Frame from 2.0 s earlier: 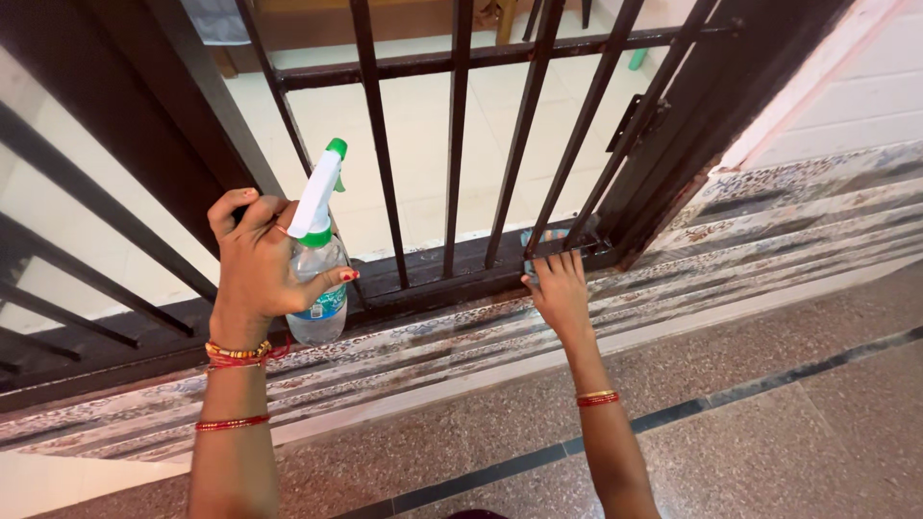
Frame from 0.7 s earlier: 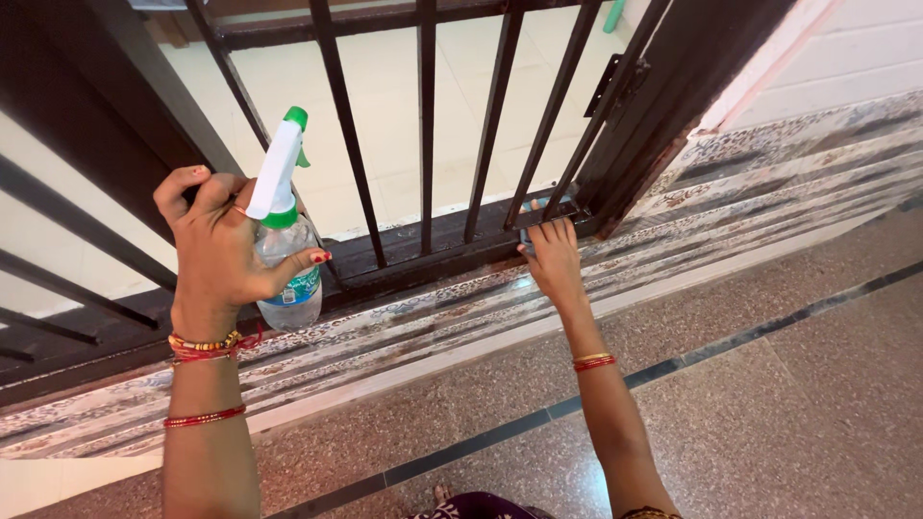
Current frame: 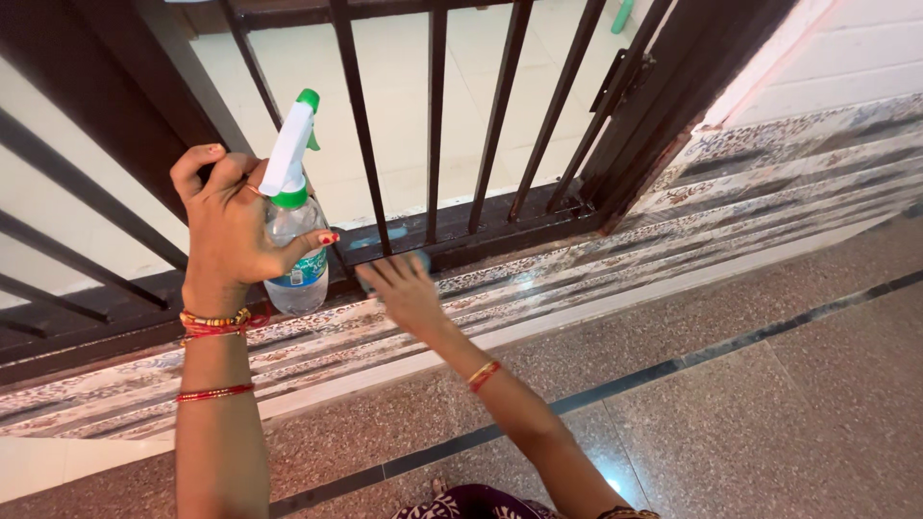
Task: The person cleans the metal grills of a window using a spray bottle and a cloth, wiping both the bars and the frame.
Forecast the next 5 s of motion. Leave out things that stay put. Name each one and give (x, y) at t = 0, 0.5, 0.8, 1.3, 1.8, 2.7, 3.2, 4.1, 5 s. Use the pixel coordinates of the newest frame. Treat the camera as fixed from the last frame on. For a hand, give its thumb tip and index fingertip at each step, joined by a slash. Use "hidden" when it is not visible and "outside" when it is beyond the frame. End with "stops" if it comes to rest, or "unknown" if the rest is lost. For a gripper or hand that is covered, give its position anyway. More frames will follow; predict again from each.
clear spray bottle with white and green trigger: (293, 219) (293, 222) (291, 220) (290, 224) (291, 231) (196, 479) (221, 481) outside outside
blue-grey cleaning cloth: (395, 270) (544, 218) (457, 249) (396, 276) (445, 250) (257, 218) (303, 303) (104, 259) (57, 338)
left hand: (339, 245)/(282, 173) (338, 247)/(278, 173) (328, 243)/(276, 170) (331, 248)/(281, 169) (332, 263)/(285, 180) (220, 479)/(205, 451) (244, 488)/(223, 450) outside/(67, 496) outside/(19, 516)
right hand: (370, 292)/(361, 263) (524, 239)/(533, 212) (452, 269)/(442, 245) (404, 290)/(371, 268) (446, 276)/(431, 250) (237, 248)/(286, 195) (277, 329)/(313, 288) (162, 287)/(82, 284) (62, 386)/(17, 361)

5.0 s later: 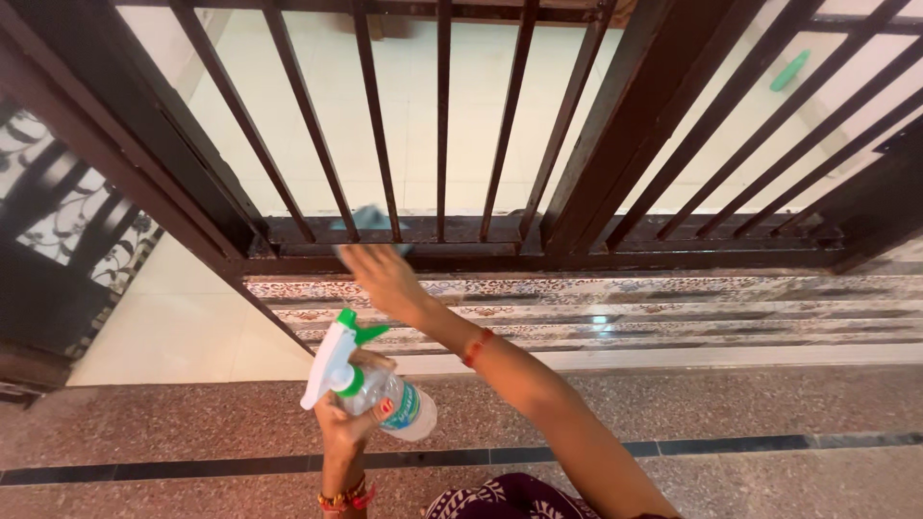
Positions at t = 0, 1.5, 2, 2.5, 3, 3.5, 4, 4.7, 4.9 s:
clear spray bottle with white and green trigger: (369, 389) (345, 421) (345, 425) (328, 444) (342, 431) (382, 413) (430, 408) (545, 400) (552, 405)
blue-grey cleaning cloth: (369, 234) (324, 229) (409, 232) (432, 233) (415, 230) (517, 246) (615, 257) (828, 248) (792, 241)
left hand: (392, 404)/(365, 353) (369, 430)/(339, 398) (366, 434)/(339, 407) (354, 454)/(324, 427) (365, 444)/(339, 418) (404, 430)/(383, 390) (450, 425)/(426, 391) (566, 413)/(534, 368) (574, 420)/(540, 372)
right hand: (360, 273)/(344, 243) (301, 290)/(292, 242) (399, 261)/(384, 236) (423, 256)/(397, 237) (374, 265)/(361, 226) (496, 269)/(481, 237) (591, 280)/(561, 262) (807, 255)/(817, 234) (784, 232)/(803, 235)

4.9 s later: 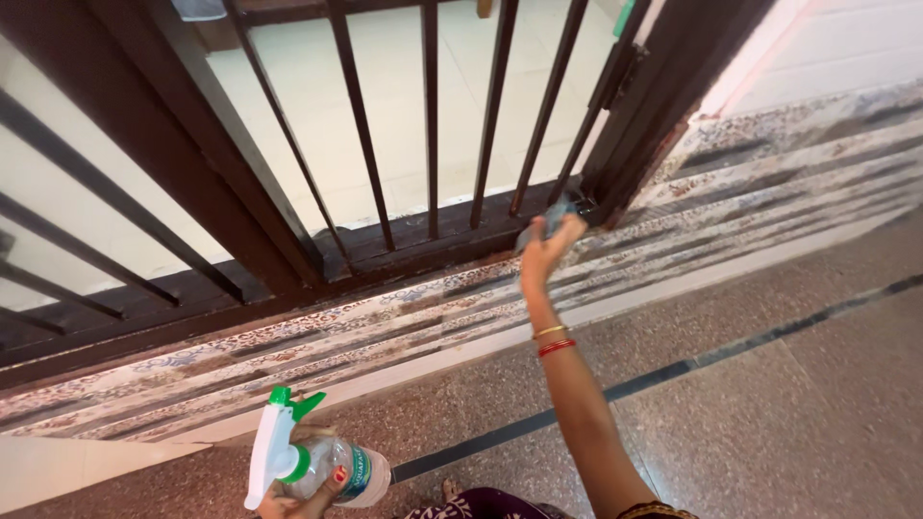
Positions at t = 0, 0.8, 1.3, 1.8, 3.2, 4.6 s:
clear spray bottle with white and green trigger: (317, 463) (297, 493) (313, 447) (307, 349) (340, 215) (335, 239)
blue-grey cleaning cloth: (552, 222) (415, 257) (547, 216) (434, 236) (423, 244) (520, 240)
left hand: (344, 472)/(305, 429) (323, 500)/(287, 467) (334, 463)/(304, 428) (336, 365)/(309, 320) (357, 243)/(344, 190) (335, 254)/(345, 198)
right hand: (540, 216)/(564, 213) (383, 283)/(381, 252) (502, 247)/(515, 206) (394, 266)/(404, 222) (402, 277)/(387, 238) (506, 251)/(501, 226)

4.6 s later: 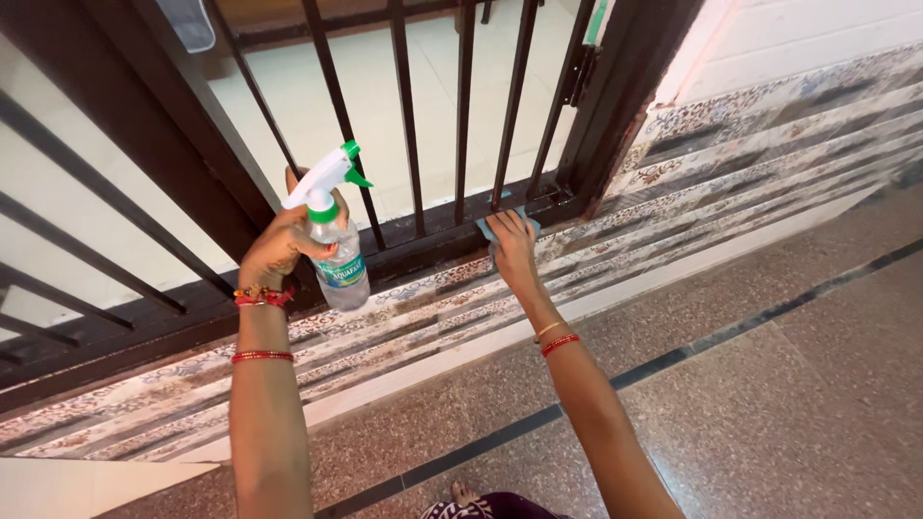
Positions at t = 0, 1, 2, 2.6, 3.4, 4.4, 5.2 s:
clear spray bottle with white and green trigger: (332, 236) (358, 229) (354, 229) (356, 224) (402, 348) (280, 381) (315, 387)
blue-grey cleaning cloth: (508, 228) (505, 226) (511, 223) (423, 259) (427, 273) (261, 337) (277, 355)
left hand: (333, 251)/(338, 198) (382, 246)/(365, 207) (380, 245)/(364, 210) (380, 239)/(364, 206) (427, 366)/(363, 276) (314, 388)/(262, 347) (323, 411)/(295, 362)
right hand: (495, 240)/(488, 216) (494, 239)/(486, 214) (502, 231)/(489, 212) (431, 271)/(413, 250) (447, 272)/(437, 253) (306, 418)/(300, 362) (322, 434)/(312, 335)

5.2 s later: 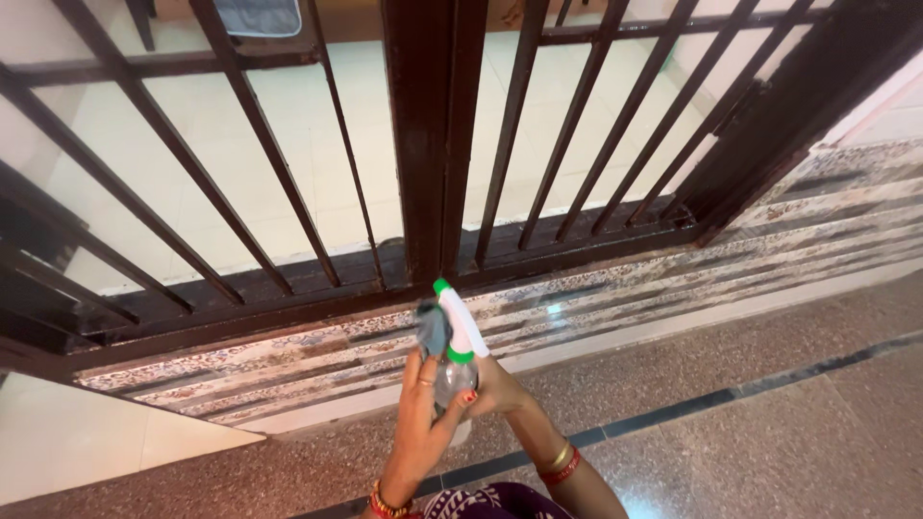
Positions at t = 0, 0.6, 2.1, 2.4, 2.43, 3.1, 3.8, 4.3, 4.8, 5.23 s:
clear spray bottle with white and green trigger: (456, 369) (488, 351) (499, 397) (493, 376) (492, 373) (482, 363) (498, 323) (522, 310) (538, 299) (569, 240)
blue-grey cleaning cloth: (431, 332) (380, 344) (371, 255) (370, 253) (370, 251) (507, 405) (456, 317) (484, 304) (499, 268) (514, 232)
left hand: (474, 393)/(447, 341) (395, 378)/(385, 345) (385, 275)/(374, 259) (386, 275)/(370, 257) (386, 275)/(371, 255) (504, 420)/(473, 339) (497, 361)/(459, 324) (526, 348)/(488, 309) (551, 336)/(506, 293) (578, 294)/(519, 245)
right hand: (456, 416)/(442, 318) (483, 395)/(457, 300) (493, 432)/(459, 344) (479, 410)/(466, 325) (481, 406)/(469, 323) (482, 385)/(466, 324) (483, 352)/(513, 287) (513, 314)/(533, 268) (534, 319)/(544, 256) (552, 278)/(566, 211)

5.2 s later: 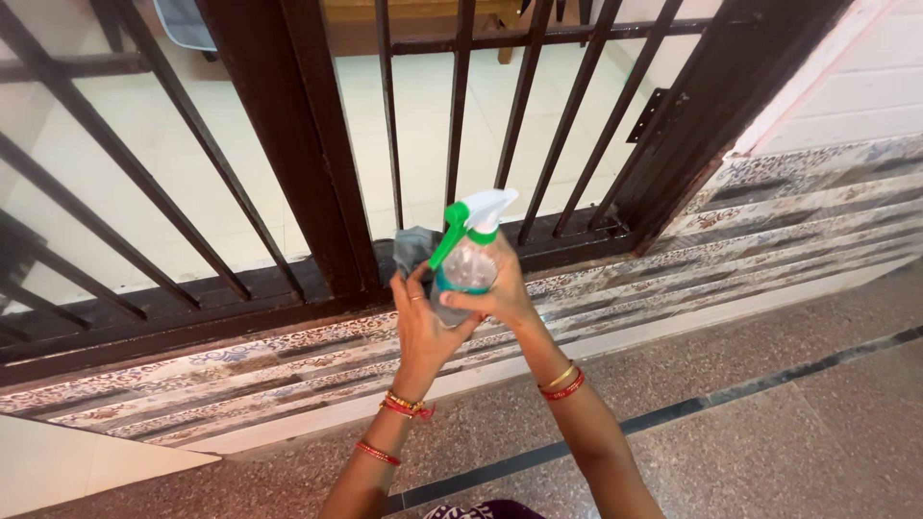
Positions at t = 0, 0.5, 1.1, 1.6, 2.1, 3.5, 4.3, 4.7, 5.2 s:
clear spray bottle with white and green trigger: (469, 259) (482, 218) (488, 213) (486, 213) (489, 211) (483, 203) stops
blue-grey cleaning cloth: (415, 252) (399, 306) (392, 275) (397, 129) (397, 210) (400, 225) (425, 324) (309, 259) (330, 137)
left hand: (482, 313)/(420, 265) (423, 324)/(394, 304) (410, 304)/(392, 272) (404, 155)/(387, 93) (413, 223)/(399, 201) (427, 232)/(406, 189) (418, 323)/(405, 295) (327, 281)/(279, 251) (350, 180)/(374, 181)
right hand: (447, 298)/(463, 231) (461, 247)/(479, 184) (472, 244)/(482, 174) (469, 245)/(478, 180) (469, 240)/(479, 189) (462, 239)/(473, 190) stops

